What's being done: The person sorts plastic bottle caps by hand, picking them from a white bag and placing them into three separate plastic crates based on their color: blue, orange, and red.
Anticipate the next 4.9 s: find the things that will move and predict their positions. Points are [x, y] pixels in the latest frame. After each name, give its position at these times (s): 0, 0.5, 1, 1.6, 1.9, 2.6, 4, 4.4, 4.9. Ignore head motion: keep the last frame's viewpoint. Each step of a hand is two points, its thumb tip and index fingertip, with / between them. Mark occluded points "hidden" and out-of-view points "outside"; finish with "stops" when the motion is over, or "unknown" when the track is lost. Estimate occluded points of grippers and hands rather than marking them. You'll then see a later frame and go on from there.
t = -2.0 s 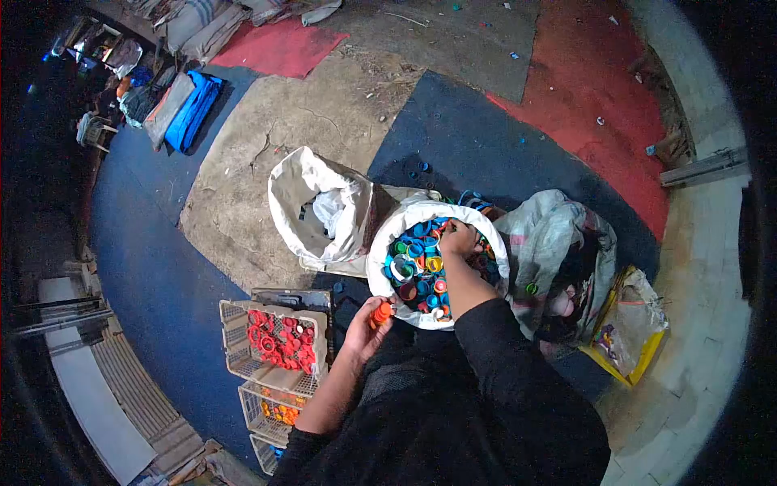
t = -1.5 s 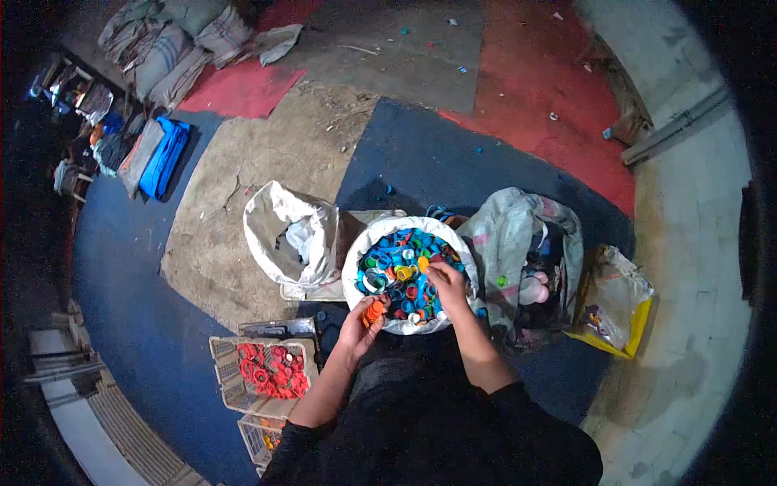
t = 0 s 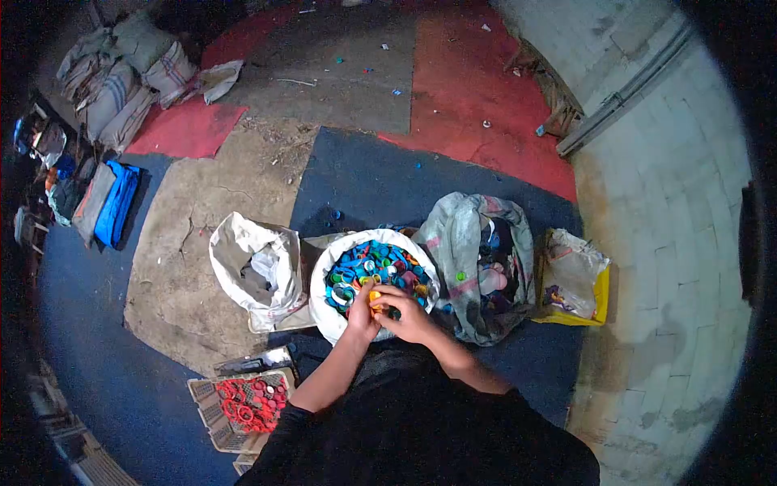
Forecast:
handful of orange bottle caps: [376, 300] [352, 331] [370, 446] outside outside hidden hidden hidden hidden
left hand: [369, 282]/[381, 284] [344, 333]/[341, 316] [358, 448]/[353, 448] outside outside outside [345, 390]/[346, 387] [331, 385]/[331, 382] [318, 350]/[321, 349]
right hand: [379, 313]/[377, 296] [346, 310]/[336, 312] [356, 439]/[350, 438] outside outside outside [425, 307]/[426, 301] [393, 303]/[391, 290] [393, 303]/[399, 301]

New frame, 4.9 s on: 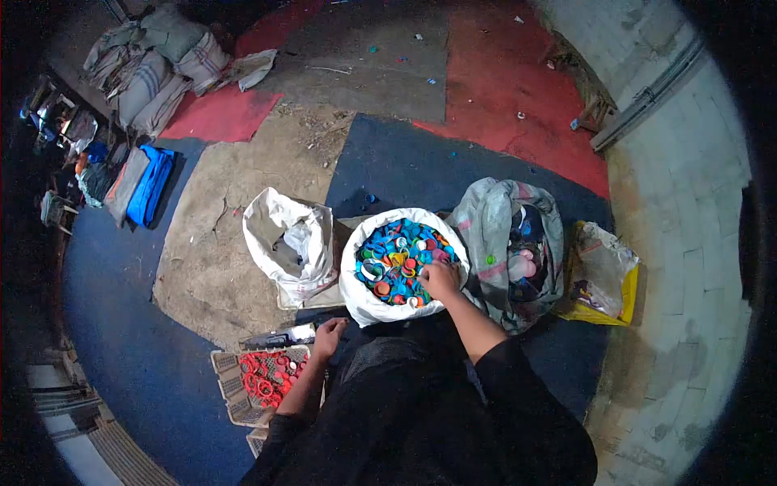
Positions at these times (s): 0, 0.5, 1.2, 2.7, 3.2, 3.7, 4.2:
handful of blue bottle caps: hidden hidden hidden [368, 313] [398, 292] [376, 305] [365, 317]
left hand: [343, 323]/[346, 323] [358, 318]/[363, 319] [386, 292]/[396, 292] [361, 299]/[370, 299] [388, 277]/[402, 280] [367, 288]/[379, 294] [356, 301]/[365, 309]
right hand: [421, 281]/[427, 279] [422, 285]/[424, 277] [438, 271]/[435, 263] [400, 273]/[402, 268] [426, 280]/[421, 272] [430, 253]/[432, 240] [409, 249]/[409, 245]

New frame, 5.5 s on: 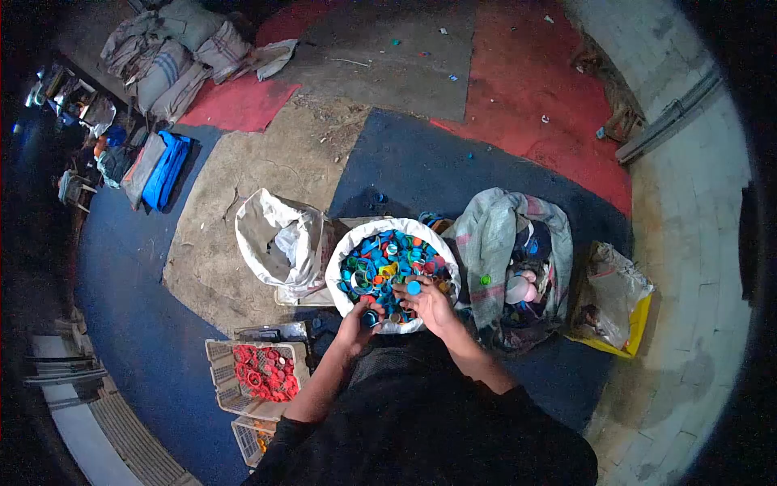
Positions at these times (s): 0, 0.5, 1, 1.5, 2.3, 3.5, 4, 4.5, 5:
handful of blue bottle caps: [369, 317] [373, 312] [348, 320] [345, 324] [348, 325] [355, 316] [365, 305] [327, 310] [320, 309]
left hand: [365, 299]/[377, 306] [366, 290]/[387, 293] [339, 302]/[353, 311] [337, 307]/[350, 316] [342, 309]/[354, 318] [353, 296]/[364, 308] [365, 282]/[382, 291] [321, 289]/[333, 298] [314, 288]/[327, 295]
right hand: [424, 283]/[409, 279] [375, 319]/[373, 303] [400, 287]/[406, 270] [378, 257]/[377, 249] [378, 273]/[377, 264] [416, 287]/[408, 288] [362, 315]/[365, 306] [404, 283]/[418, 271] [414, 250]/[417, 245]

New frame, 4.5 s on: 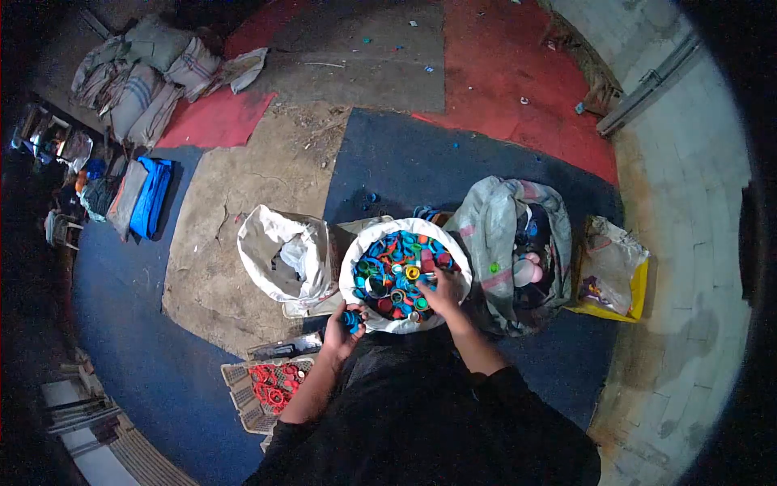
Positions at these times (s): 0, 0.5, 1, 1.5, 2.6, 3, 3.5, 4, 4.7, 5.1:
handful of blue bottle caps: [351, 321] [345, 320] [345, 323] [354, 322] [364, 325] [380, 317] [368, 320] [359, 302] [348, 305] [347, 311]
left hand: [341, 301]/[356, 307] [335, 301]/[349, 306] [337, 304]/[351, 310] [346, 304]/[361, 310] [358, 307]/[372, 312] [376, 298]/[389, 302] [364, 296]/[375, 302] [350, 284]/[364, 288] [338, 290]/[348, 293] [338, 298]/[349, 300]
right hand: [419, 282]/[431, 268] [425, 248]/[426, 243] [420, 265]/[421, 255] [425, 278]/[427, 272] [421, 305]/[426, 289] [383, 324]/[386, 308] [374, 330]/[372, 308] [409, 287]/[422, 268] [427, 252]/[429, 242] [434, 255]/[432, 247]

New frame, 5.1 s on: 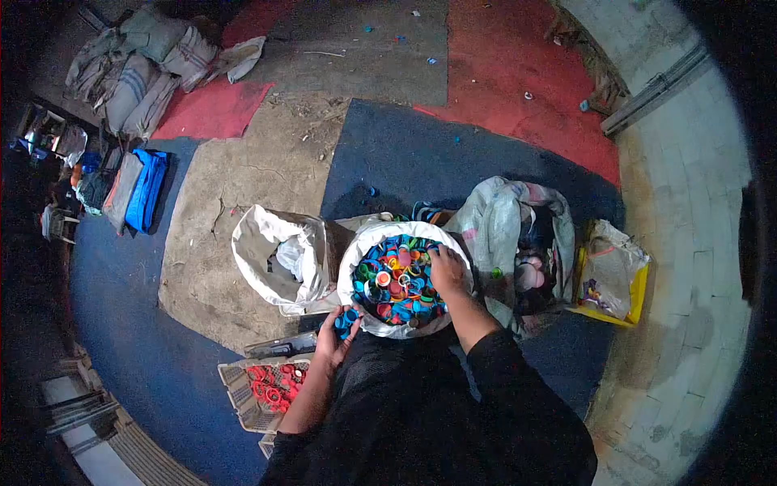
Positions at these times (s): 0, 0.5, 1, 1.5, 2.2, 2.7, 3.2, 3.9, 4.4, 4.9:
handful of blue bottle caps: [346, 321] [349, 331] [372, 325] [370, 327] [343, 342] [339, 352] [336, 354] [336, 359] [336, 361] [380, 334]
left hand: [337, 307]/[348, 309] [341, 315]/[353, 318] [367, 306]/[381, 308] [364, 308]/[373, 312] [336, 324]/[346, 330] [330, 334]/[339, 340] [327, 337]/[339, 342] [328, 342]/[338, 347] [326, 343]/[338, 348] [371, 318]/[387, 321]
right hand: [436, 260]/[433, 251] [428, 277]/[424, 269] [428, 299]/[424, 296] [397, 324]/[396, 310] [402, 285]/[408, 281] [394, 284]/[391, 279] [375, 313]/[374, 299] [369, 297]/[371, 287] [394, 321]/[393, 315] [411, 333]/[410, 328]

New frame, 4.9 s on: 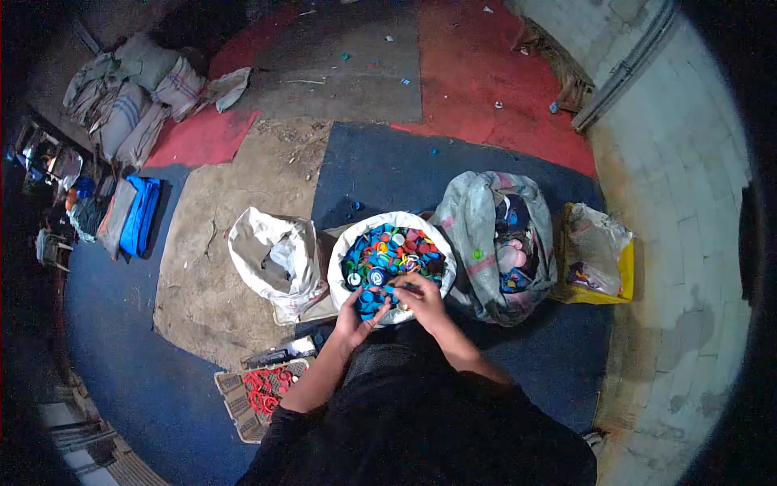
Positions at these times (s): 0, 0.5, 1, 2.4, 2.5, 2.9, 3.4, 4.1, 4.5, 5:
handful of blue bottle caps: [369, 304] [344, 307] [331, 309] [372, 277] [372, 275] [348, 295] [342, 305] [354, 299] [390, 278] [374, 297]
left hand: [359, 288]/[375, 290] [334, 291]/[344, 295] [320, 295]/[330, 301] [360, 259]/[374, 259] [361, 261]/[374, 261] [341, 276]/[351, 278] [331, 289]/[342, 291] [344, 282]/[354, 283] [382, 262]/[394, 262] [361, 281]/[372, 280]
right hand: [397, 293]/[396, 288] [397, 280]/[399, 269] [388, 275]/[393, 265] [391, 269]/[389, 258] [379, 283]/[378, 274] [416, 272]/[422, 261] [420, 263]/[423, 252] [417, 267]/[417, 263] [403, 271]/[406, 263] [385, 277]/[379, 270]

